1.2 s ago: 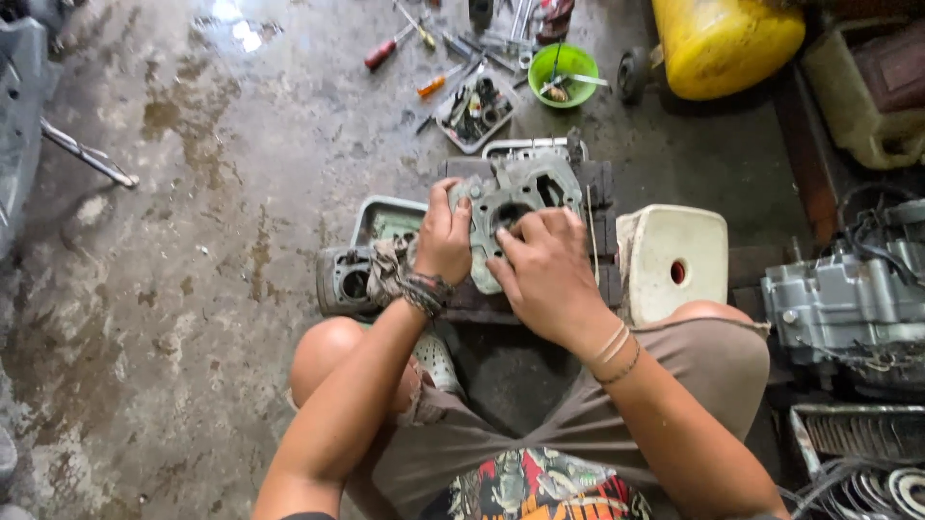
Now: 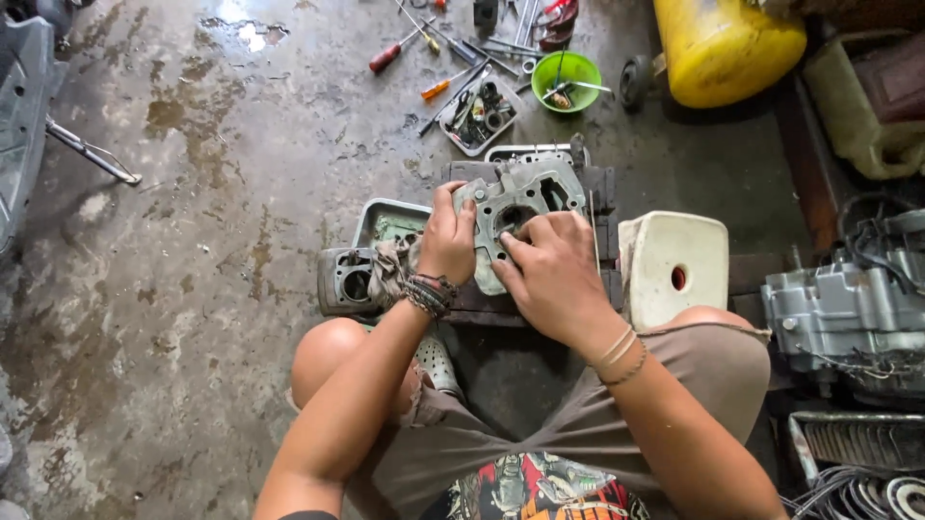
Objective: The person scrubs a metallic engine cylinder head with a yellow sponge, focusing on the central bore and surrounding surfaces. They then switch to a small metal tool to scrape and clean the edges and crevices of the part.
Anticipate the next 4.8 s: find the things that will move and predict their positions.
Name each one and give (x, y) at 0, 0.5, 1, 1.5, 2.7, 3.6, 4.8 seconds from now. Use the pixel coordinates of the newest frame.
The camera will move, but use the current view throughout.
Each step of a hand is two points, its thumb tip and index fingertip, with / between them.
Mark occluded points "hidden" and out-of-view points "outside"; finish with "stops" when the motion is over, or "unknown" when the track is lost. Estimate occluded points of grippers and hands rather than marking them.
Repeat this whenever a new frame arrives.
right hand: (494, 265)/(503, 240) (490, 262)/(501, 228) (483, 255)/(500, 218) (487, 267)/(501, 229) stops

